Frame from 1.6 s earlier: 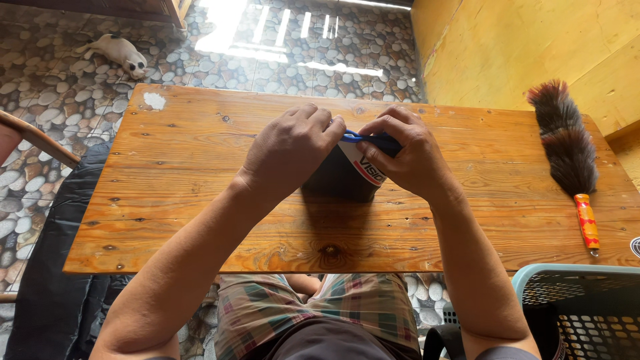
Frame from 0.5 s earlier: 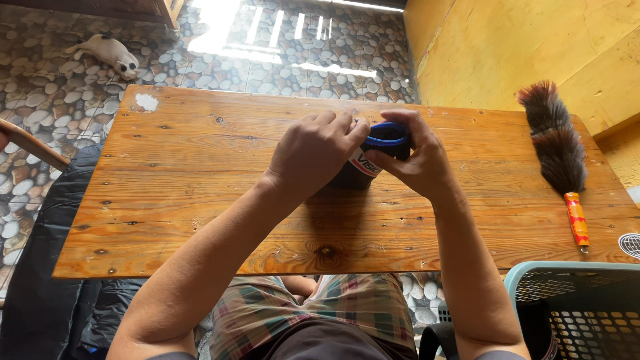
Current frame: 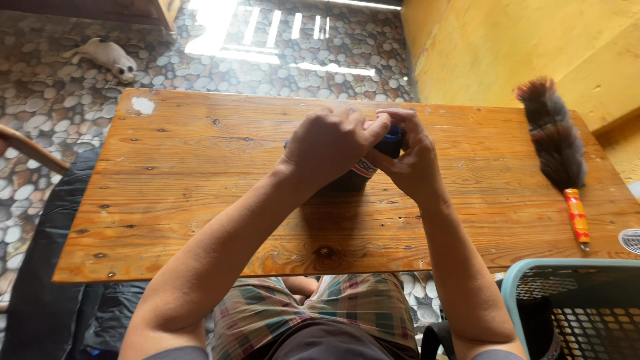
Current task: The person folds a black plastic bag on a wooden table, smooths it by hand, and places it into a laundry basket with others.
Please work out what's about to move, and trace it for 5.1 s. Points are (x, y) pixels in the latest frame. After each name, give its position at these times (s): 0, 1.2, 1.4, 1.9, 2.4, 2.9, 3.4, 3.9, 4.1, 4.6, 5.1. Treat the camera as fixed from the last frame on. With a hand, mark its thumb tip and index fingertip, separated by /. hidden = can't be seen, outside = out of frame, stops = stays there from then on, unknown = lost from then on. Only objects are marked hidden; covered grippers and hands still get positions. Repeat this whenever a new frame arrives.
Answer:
black VISION zip pouch: (360, 166) (335, 167) (333, 170) (331, 171) (330, 168) stops
feather duster with orange handle: (559, 155) (559, 155) (559, 155) (559, 155) (559, 155) (559, 155) (559, 155) (559, 155) (559, 155) (559, 155) (534, 145)
left hand: (371, 138)/(380, 127) (344, 161)/(325, 134) (336, 158)/(326, 135) (333, 161)/(327, 139) (321, 152)/(293, 131) (318, 150)/(287, 135) (314, 138)/(305, 143) (311, 135)/(304, 142) (315, 139)/(305, 142) (312, 142)/(308, 142) (299, 135)/(306, 149)
right hand: (366, 158)/(386, 117) (368, 158)/(380, 132) (341, 166)/(347, 139) (337, 170)/(344, 146) (336, 168)/(346, 146) (364, 154)/(389, 137) (375, 136)/(373, 141) (372, 134)/(372, 139) (377, 133)/(374, 138) (478, 128)/(497, 120) (553, 186)/(564, 188)

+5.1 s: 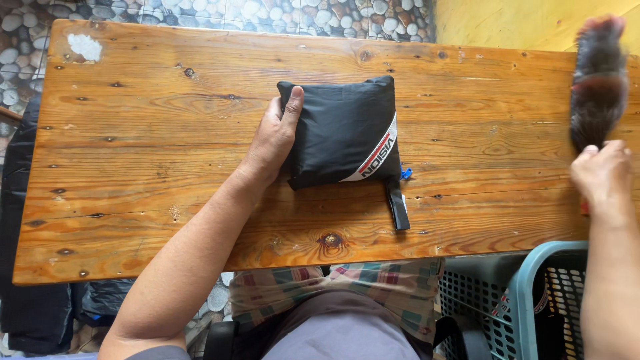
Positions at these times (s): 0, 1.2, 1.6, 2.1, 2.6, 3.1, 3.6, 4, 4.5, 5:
black VISION zip pouch: (342, 133) (382, 126) (354, 134) (362, 128) (365, 126) (364, 124) (360, 127) (368, 132) (374, 119) (368, 117)
feather duster with orange handle: (596, 108) (542, 134) (419, 169) (405, 146) (484, 121) (473, 71) (467, 63) (513, 92) (404, 165) (493, 122)
left hand: (297, 95)/(306, 109) (335, 156)/(346, 113) (343, 170)/(366, 180) (321, 155)/(349, 158) (333, 155)/(310, 126) (338, 153)/(310, 118) (335, 146)/(314, 87) (322, 161)/(326, 122) (315, 169)/(342, 148) (338, 166)/(320, 129)
right hand: (593, 151)/(603, 152) (543, 218)/(540, 223) (501, 254)/(490, 215) (483, 241)/(475, 205) (497, 220)/(493, 179) (451, 142)/(459, 145) (420, 146)/(429, 147) (507, 181)/(482, 211) (489, 240)/(483, 217) (498, 211)/(503, 177)

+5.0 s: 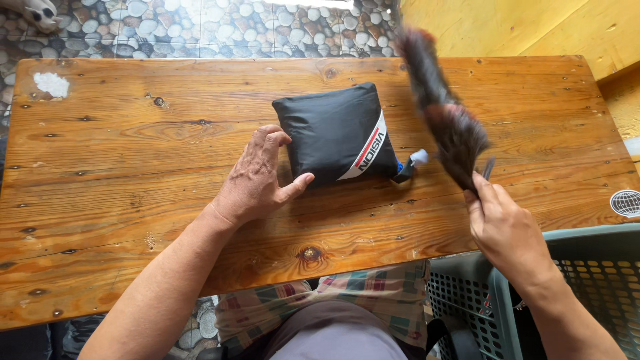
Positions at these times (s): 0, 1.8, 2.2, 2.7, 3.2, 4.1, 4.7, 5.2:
black VISION zip pouch: (335, 135) (529, 211) outside outside outside outside outside hidden
feather duster with orange handle: (453, 130) hidden hidden (534, 138) (534, 138) (534, 138) (534, 138) hidden
left hand: (311, 184)/(290, 149) (480, 182)/(455, 180) (611, 333)/(577, 307) outside/(552, 357) outside outside (456, 247)/(464, 214) (229, 237)/(196, 194)

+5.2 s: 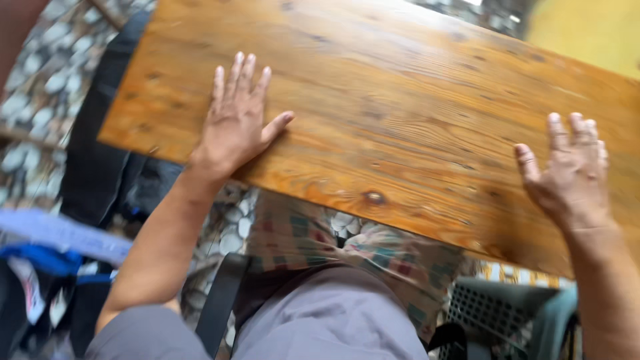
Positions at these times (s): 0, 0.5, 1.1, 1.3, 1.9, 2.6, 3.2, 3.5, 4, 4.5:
folded black plastic rain garment: (92, 135) (92, 135) (92, 135) (92, 135) (63, 116) outside outside outside (323, 34) (345, 35)
left hand: (295, 123)/(272, 74) (255, 98)/(243, 71) outside/(7, 136) (50, 146)/(81, 145) (54, 149)/(79, 148) outside outside outside (100, 9)/outside (267, 13)/outside
right hand: (518, 155)/(555, 122) (249, 142)/(251, 102) (157, 158)/(137, 125) (166, 154)/(145, 117) (157, 155)/(142, 123) (40, 92)/outside outside outside (401, 67)/(415, 36) (476, 58)/(492, 30)

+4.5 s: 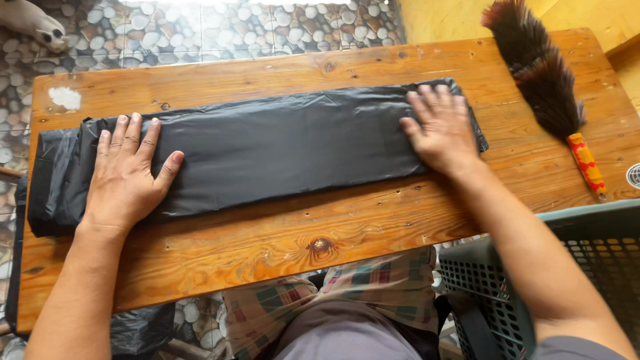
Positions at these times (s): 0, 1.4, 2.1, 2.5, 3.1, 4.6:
folded black plastic rain garment: (270, 152) (301, 144) (312, 139) (296, 113) (312, 169) (321, 166)
left hand: (188, 164)/(163, 129) (224, 118)/(207, 109) (233, 105)/(218, 95) (223, 88)/(197, 72) (254, 157)/(229, 130) (275, 240)/(250, 211)
right hand: (400, 132)/(406, 102) (426, 109)/(423, 73) (441, 101)/(443, 85) (469, 80)/(475, 59) (424, 137)/(435, 109) (463, 203)/(457, 172)

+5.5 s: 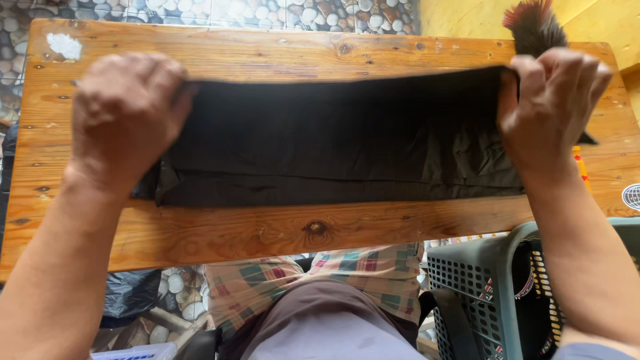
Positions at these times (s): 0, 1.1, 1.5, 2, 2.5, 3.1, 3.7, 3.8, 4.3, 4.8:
feather duster with orange handle: (540, 38) (558, 95) (565, 75) (382, 130) (283, 149) (400, 151) (267, 155) (378, 139) (587, 150) (600, 151)
folded black plastic rain garment: (335, 138) (328, 104) (328, 123) (328, 123) (328, 123) (328, 123) (328, 123) (328, 123) (328, 123) (338, 126)
left hand: (197, 87)/(178, 74) (185, 87)/(166, 59) (292, 171)/(290, 112) (296, 197)/(288, 137) (227, 175)/(196, 130) (225, 180)/(197, 135) (221, 185)/(201, 152) (221, 191)/(194, 140) (248, 189)/(257, 179) (254, 169)/(254, 168)
right hand: (509, 67)/(522, 65) (567, 150)/(589, 152) (551, 143)/(553, 152) (396, 219)/(406, 187) (300, 240)/(294, 198) (415, 236)/(410, 208) (342, 250)/(330, 213) (414, 232)/(414, 203) (553, 222)/(554, 224) (563, 221)/(565, 215)

